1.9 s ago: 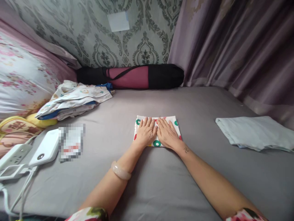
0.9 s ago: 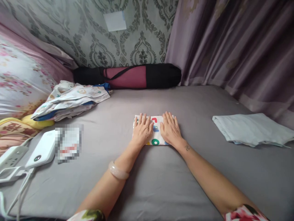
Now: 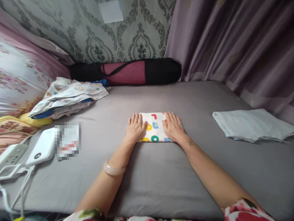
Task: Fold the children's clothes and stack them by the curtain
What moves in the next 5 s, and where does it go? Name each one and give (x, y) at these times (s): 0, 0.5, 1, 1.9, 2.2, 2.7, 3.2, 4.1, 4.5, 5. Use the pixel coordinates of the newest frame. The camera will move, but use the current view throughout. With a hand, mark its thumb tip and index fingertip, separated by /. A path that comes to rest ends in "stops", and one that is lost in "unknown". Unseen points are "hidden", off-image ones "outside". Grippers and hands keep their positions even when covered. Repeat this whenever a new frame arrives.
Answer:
white garment with colorful letters: (154, 127) (154, 127) (154, 127) (156, 126) (158, 124) (164, 104) (154, 117) (155, 121) stops
left hand: (146, 122)/(140, 115) (161, 129)/(155, 118) (155, 122)/(153, 119) (149, 116)/(148, 113) (160, 114)/(156, 109) (151, 94)/(151, 91) (135, 128)/(146, 127) (147, 119)/(146, 119) (153, 117)/(151, 109) (152, 117)/(151, 110)
right hand: (164, 121)/(167, 113) (164, 121)/(166, 113) (167, 117)/(166, 113) (169, 117)/(168, 106) (183, 118)/(176, 108) (189, 101)/(185, 99) (176, 127)/(166, 126) (166, 124)/(164, 127) (156, 116)/(154, 108) (155, 118)/(153, 110)

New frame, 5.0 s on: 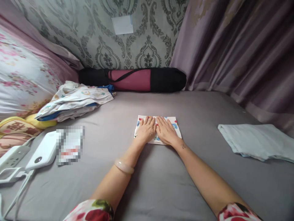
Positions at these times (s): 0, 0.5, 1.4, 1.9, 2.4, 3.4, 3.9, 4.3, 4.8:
left hand: (156, 125)/(155, 119) (154, 123)/(152, 116) (148, 122)/(144, 116) (148, 123)/(143, 117) (141, 117)/(143, 118) (145, 118)/(146, 113) (154, 127)/(152, 120) (151, 124)/(146, 118) (147, 123)/(145, 120)
right hand: (158, 127)/(157, 118) (161, 125)/(162, 116) (165, 123)/(168, 116) (167, 124)/(169, 118) (163, 124)/(165, 117) (153, 126)/(155, 117) (157, 127)/(157, 119) (164, 125)/(167, 117) (176, 123)/(173, 120)

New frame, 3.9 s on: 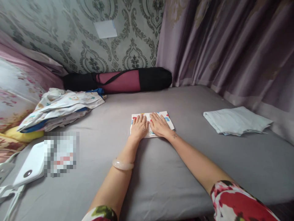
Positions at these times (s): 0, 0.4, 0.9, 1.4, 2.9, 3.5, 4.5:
white garment with colorful letters: (152, 125) (152, 125) (153, 124) (152, 125) (241, 116) (246, 115) (240, 119)
left hand: (148, 122)/(145, 117) (145, 120)/(140, 115) (141, 120)/(139, 117) (135, 125)/(133, 128) (216, 112)/(215, 102) (231, 121)/(223, 108) (235, 124)/(221, 115)
right hand: (151, 122)/(150, 115) (157, 119)/(159, 112) (168, 116)/(165, 113) (166, 121)/(167, 120) (259, 113)/(252, 105) (273, 112)/(258, 106) (239, 109)/(238, 108)

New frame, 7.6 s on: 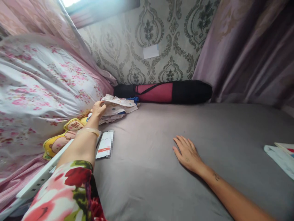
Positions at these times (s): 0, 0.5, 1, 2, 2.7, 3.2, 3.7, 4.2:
white lion-print long-sleeve shirt: (117, 103) (126, 107) (148, 125) (200, 134) (209, 147) (192, 153) (191, 152) (183, 154)
left hand: (106, 106)/(107, 103) (127, 96)/(127, 92) (175, 125)/(179, 124) (178, 138)/(180, 128) (153, 120)/(157, 121) (166, 137)/(163, 140) (165, 136)/(165, 137) (165, 135)/(165, 138)
right hand: (175, 147)/(173, 139) (175, 148)/(173, 140) (178, 141)/(183, 128) (224, 122)/(227, 119) (252, 141)/(236, 132) unknown

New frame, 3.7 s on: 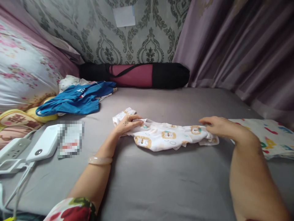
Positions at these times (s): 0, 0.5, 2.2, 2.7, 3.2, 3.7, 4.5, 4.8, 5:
white lion-print long-sleeve shirt: (165, 136) (158, 135) (154, 137) (154, 137) (159, 136) (161, 130) (176, 124) (182, 103) (175, 129)

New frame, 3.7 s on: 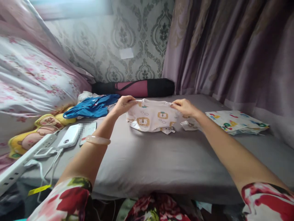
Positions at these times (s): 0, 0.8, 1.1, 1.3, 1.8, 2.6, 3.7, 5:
white lion-print long-sleeve shirt: (154, 117) (160, 107) (159, 91) (160, 108) (157, 100) (157, 88) (155, 134) (153, 131)
left hand: (138, 102)/(137, 104) (132, 73)/(132, 74) (137, 77)/(136, 80) (140, 76)/(138, 79) (144, 78)/(141, 81) (129, 65)/(127, 65) (139, 108)/(138, 109) (144, 106)/(142, 107)
right hand: (170, 106)/(170, 108) (176, 73)/(179, 77) (183, 74)/(181, 80) (178, 77)/(176, 83) (175, 75)/(173, 79) (190, 63)/(188, 64) (164, 109)/(167, 110) (157, 105)/(157, 105)

